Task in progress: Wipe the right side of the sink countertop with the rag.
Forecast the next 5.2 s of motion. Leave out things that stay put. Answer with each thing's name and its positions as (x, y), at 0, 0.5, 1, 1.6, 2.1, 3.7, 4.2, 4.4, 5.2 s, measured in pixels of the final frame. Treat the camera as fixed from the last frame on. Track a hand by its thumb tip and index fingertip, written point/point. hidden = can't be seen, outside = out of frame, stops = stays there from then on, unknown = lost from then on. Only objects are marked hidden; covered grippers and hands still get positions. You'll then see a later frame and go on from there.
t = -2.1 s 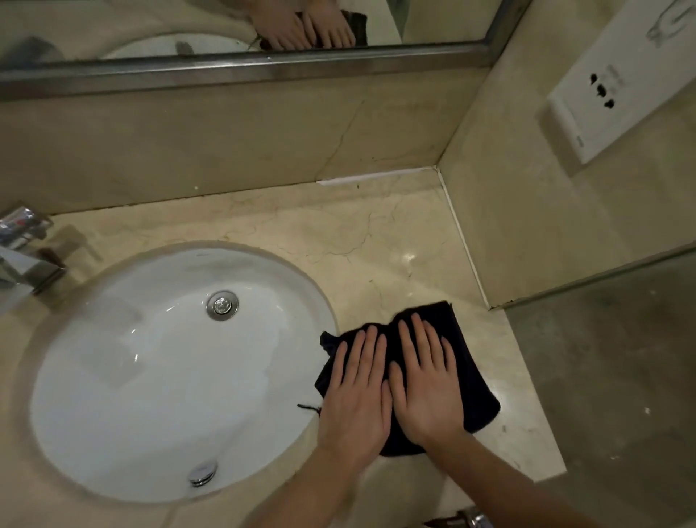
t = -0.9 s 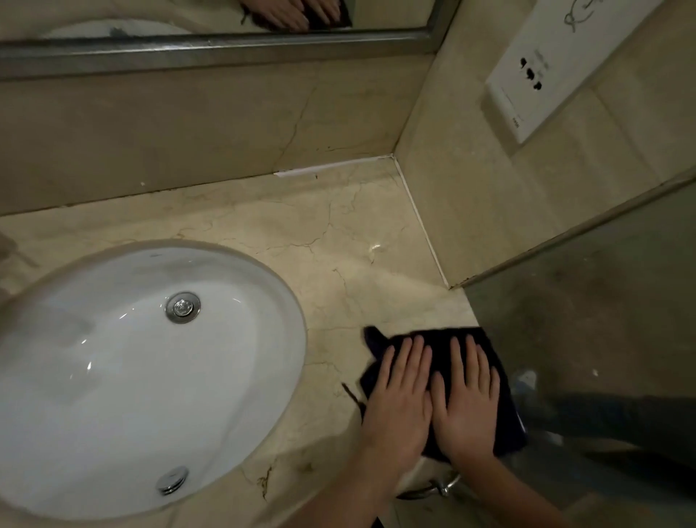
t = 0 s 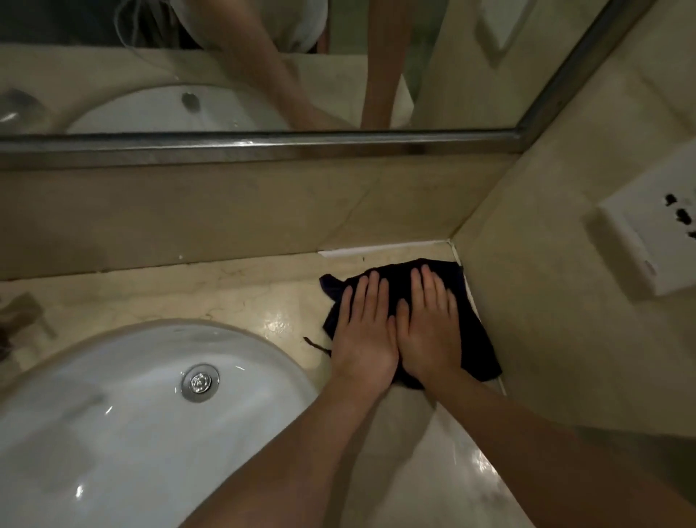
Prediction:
dark purple rag: (411, 321) (411, 355) (272, 312) (127, 315) (104, 325) outside outside outside outside
left hand: (386, 312)/(373, 278) (383, 347)/(376, 314) (233, 303)/(230, 273) (79, 329)/(78, 310) unknown
right hand: (407, 301)/(419, 272) (401, 337)/(417, 308) (257, 292)/(282, 264) (86, 317)/(108, 284) (72, 368)/(53, 324) outside unknown

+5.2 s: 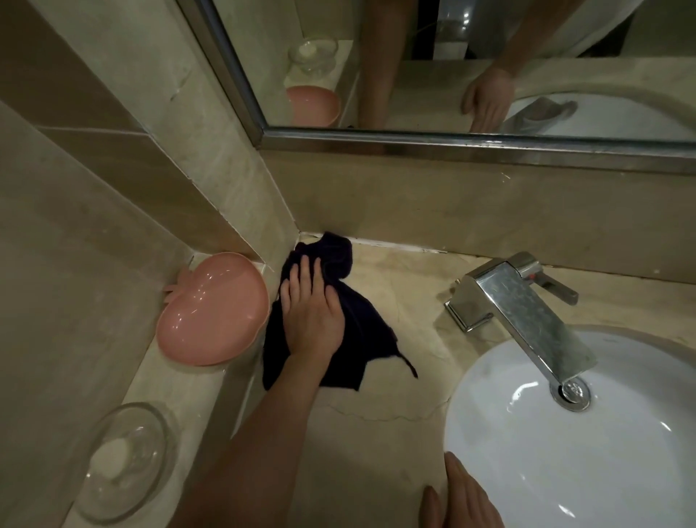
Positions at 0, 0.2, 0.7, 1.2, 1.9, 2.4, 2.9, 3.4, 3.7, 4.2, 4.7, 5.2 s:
dark purple rag: (326, 318) (360, 309) (386, 424) (301, 448) outside outside outside outside outside outside outside outside
left hand: (326, 285)/(313, 260) (378, 281)/(365, 254) (418, 430)/(396, 379) (326, 430)/(295, 392) outside/(284, 512) outside outside outside outside outside outside outside
right hand: (433, 467)/(438, 453) (431, 472)/(440, 450) (435, 496)/(444, 453) (435, 496)/(444, 458) outside outside outside outside outside outside outside outside

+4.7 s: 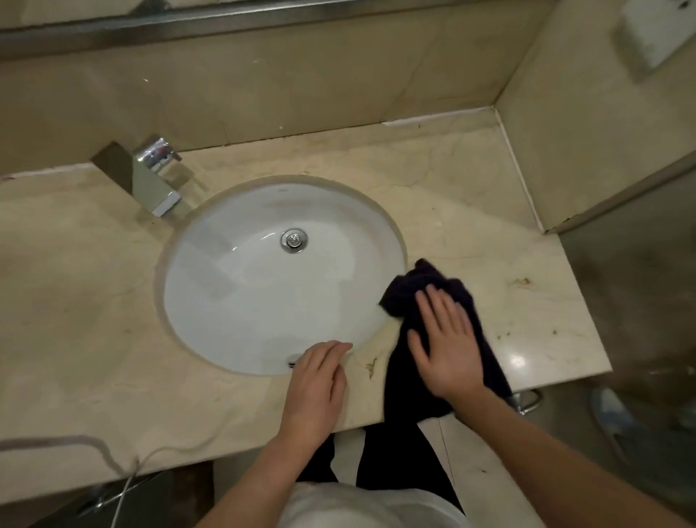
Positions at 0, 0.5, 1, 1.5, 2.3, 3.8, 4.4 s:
dark purple rag: (440, 343) (441, 335) (502, 292) (561, 315) (535, 327) (436, 190) (475, 170)
left hand: (339, 367)/(348, 346) (371, 328)/(376, 313) (379, 333)/(381, 322) (408, 283)/(403, 271) (408, 282)/(401, 268) (399, 259)/(410, 270) (398, 261)/(411, 266)
right hand: (416, 330)/(425, 295) (399, 342)/(402, 303) (463, 279)/(479, 250) (544, 299)/(553, 272) (497, 341)/(502, 307) (391, 187)/(393, 160) (447, 148)/(457, 131)

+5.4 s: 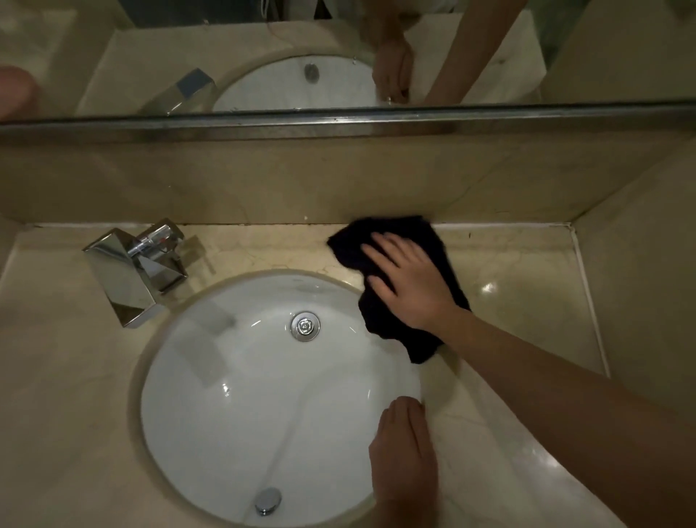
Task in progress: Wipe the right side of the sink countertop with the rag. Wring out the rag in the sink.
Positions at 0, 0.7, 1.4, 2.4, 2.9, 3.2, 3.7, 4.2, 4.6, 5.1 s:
dark purple rag: (400, 283) (341, 270) (174, 341) (459, 314) (437, 301) (503, 301) (535, 362) (412, 287) (540, 308) (318, 259)
left hand: (411, 409)/(425, 417) (273, 390)/(292, 385) (220, 381)/(170, 341) (368, 355)/(376, 337) (326, 395)/(339, 389) (348, 400)/(360, 398) (366, 417)/(375, 415) (357, 438)/(374, 435) (358, 412)/(370, 406) (181, 353)/(188, 344)
right hand: (374, 276)/(370, 248) (289, 266)/(295, 245) (162, 320)/(184, 328) (439, 325)/(444, 283) (400, 318)/(411, 268) (475, 292)/(487, 261) (504, 351)/(524, 315) (392, 275)/(403, 247) (523, 292)/(545, 273) (299, 252)/(319, 235)

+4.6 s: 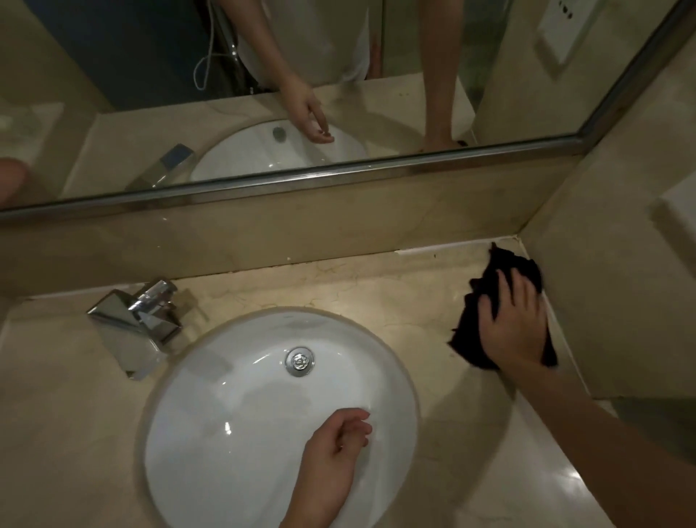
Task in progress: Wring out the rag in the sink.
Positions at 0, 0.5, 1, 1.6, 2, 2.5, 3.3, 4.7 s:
dark purple rag: (506, 310) (304, 295) (222, 307) (56, 446) (67, 412) (75, 345) outside outside
left hand: (359, 429)/(369, 423) (184, 400)/(191, 389) (117, 423)/(124, 388) (63, 418)/(74, 400) (108, 401)/(101, 365) (104, 339)/(103, 310) outside/(124, 501) outside
right hand: (489, 298)/(505, 280) (287, 290)/(303, 273) (212, 313)/(221, 289) (32, 400)/(56, 363) (206, 496)/(212, 481) (185, 476)/(168, 463) (201, 524)/(171, 526) outside

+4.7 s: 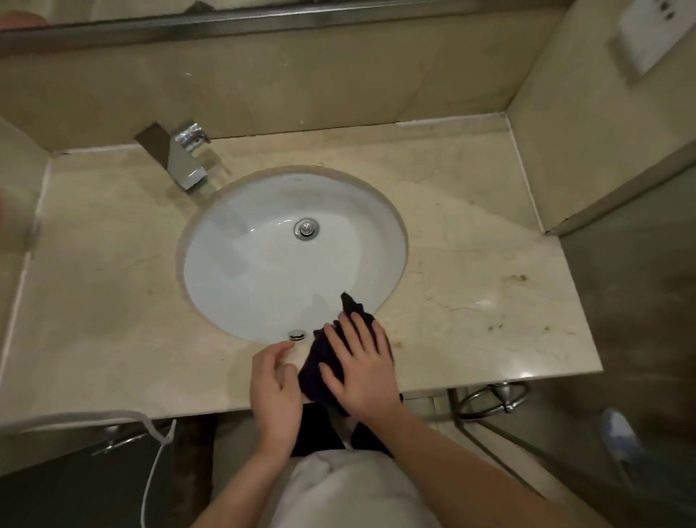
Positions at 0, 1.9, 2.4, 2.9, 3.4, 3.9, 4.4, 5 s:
dark purple rag: (346, 357) hidden (185, 268) (150, 292) (140, 276) (207, 272) (182, 248) (225, 274)

